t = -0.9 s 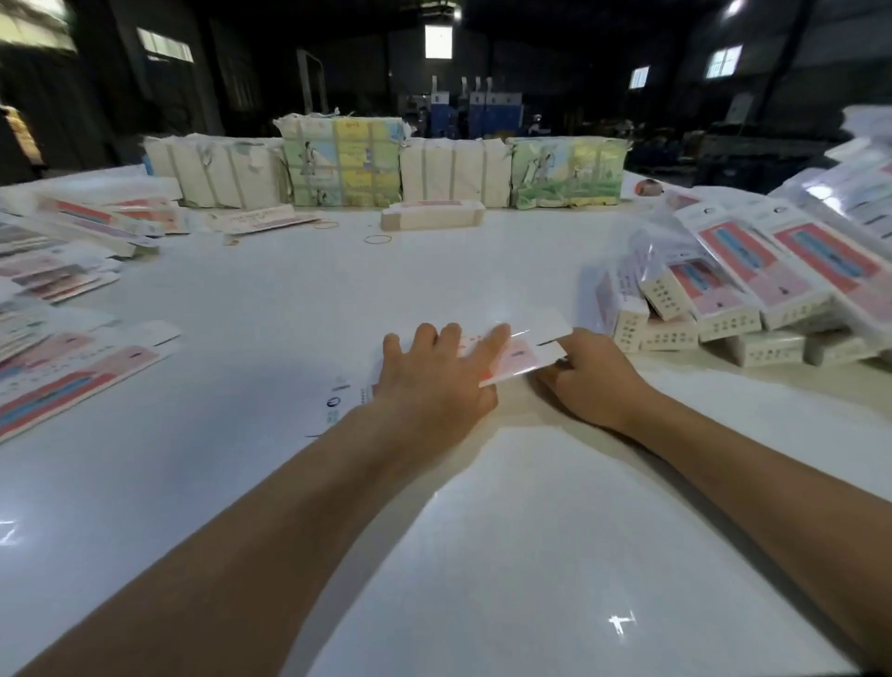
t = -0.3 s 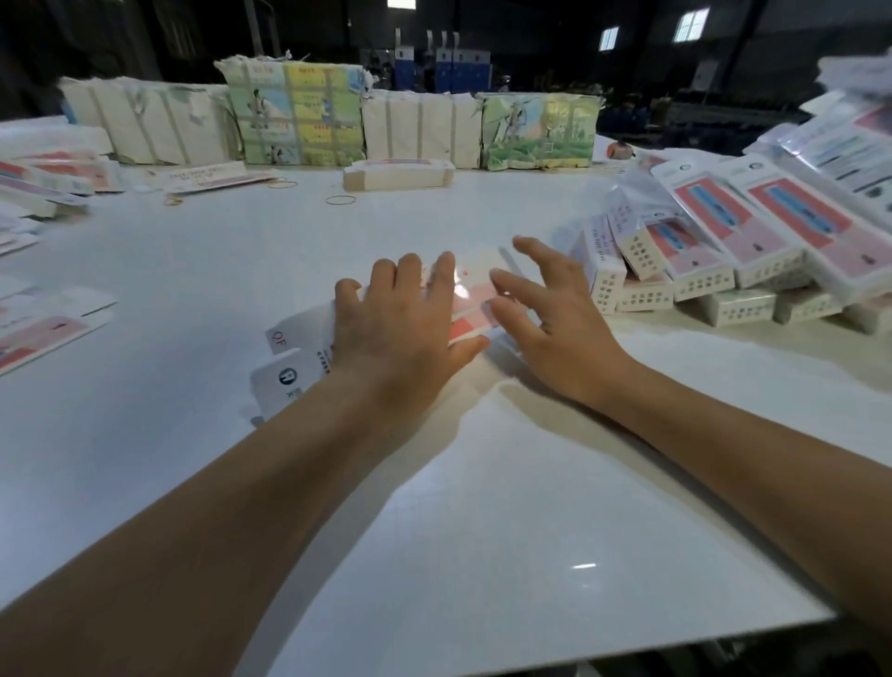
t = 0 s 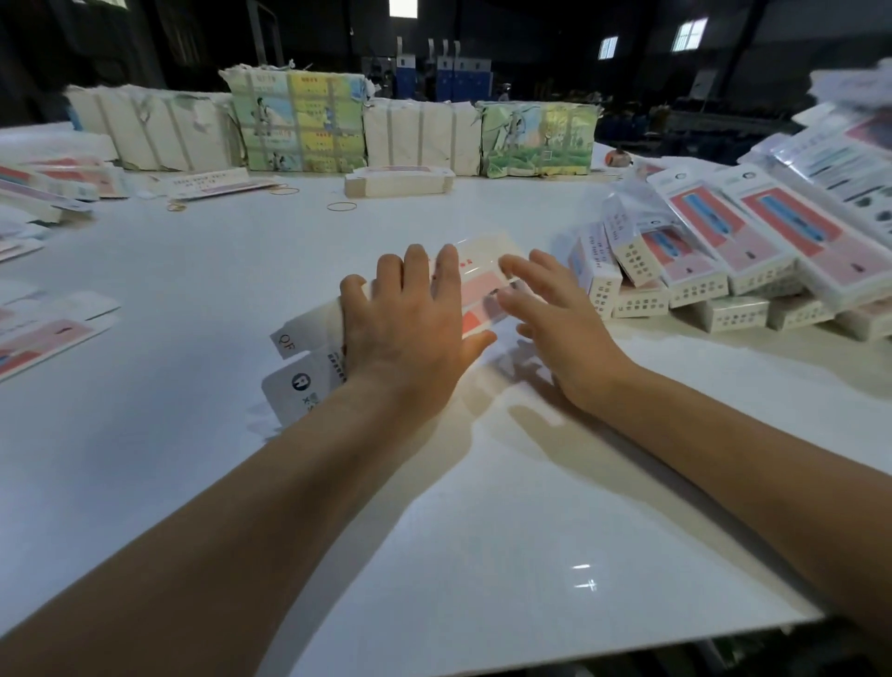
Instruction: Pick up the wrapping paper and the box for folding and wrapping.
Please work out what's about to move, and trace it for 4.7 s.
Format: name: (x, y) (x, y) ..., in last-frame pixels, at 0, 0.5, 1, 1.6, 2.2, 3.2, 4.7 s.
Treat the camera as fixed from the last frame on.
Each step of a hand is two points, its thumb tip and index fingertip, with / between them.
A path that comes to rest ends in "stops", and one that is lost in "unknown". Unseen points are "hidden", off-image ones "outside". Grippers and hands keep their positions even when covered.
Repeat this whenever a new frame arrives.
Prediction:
pink and white product carton: (397, 324) (408, 325) (419, 322) (419, 319) (425, 302) (421, 319) (355, 360)
left hand: (488, 323)/(439, 234) (501, 336)/(452, 236) (486, 337)/(454, 265) (465, 347)/(414, 303) (479, 333)/(422, 288) (471, 329)/(425, 291) (500, 326)/(446, 274)
right hand: (494, 290)/(485, 263) (506, 294)/(509, 282) (495, 324)/(493, 326) (507, 300)/(523, 310) (535, 259)/(527, 230) (532, 289)/(521, 252) (491, 304)/(460, 301)

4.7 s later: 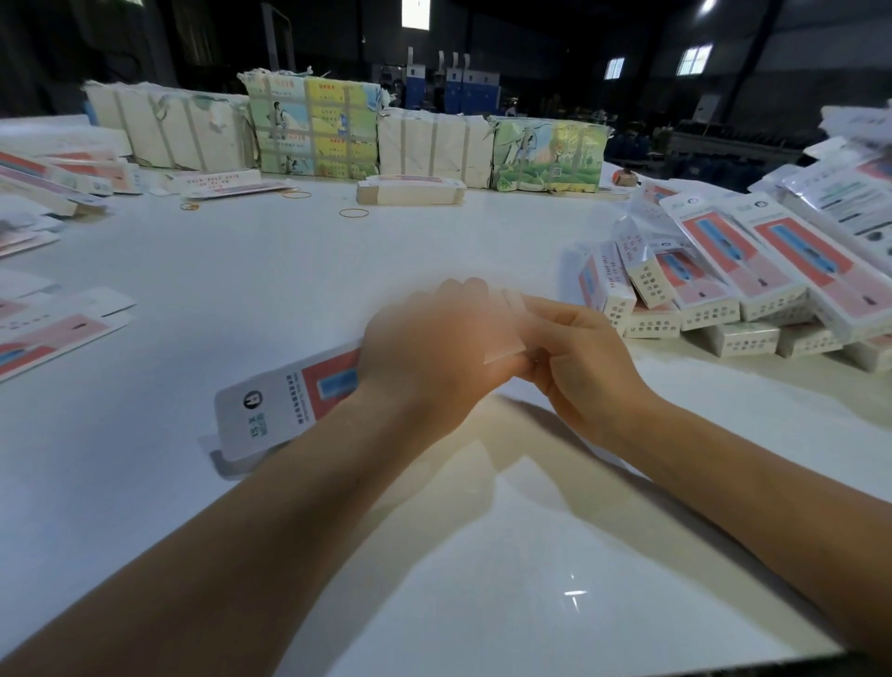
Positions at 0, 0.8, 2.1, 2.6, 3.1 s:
pink and white product carton: (374, 370) (376, 383) (358, 380) (420, 298) hidden
left hand: (518, 342)/(467, 289) (506, 323)/(485, 297) (483, 408)/(467, 327) (527, 437)/(505, 432) unknown
right hand: (511, 320)/(481, 316) (519, 336)/(511, 348) (468, 392)/(449, 312) (520, 324)/(514, 255) unknown

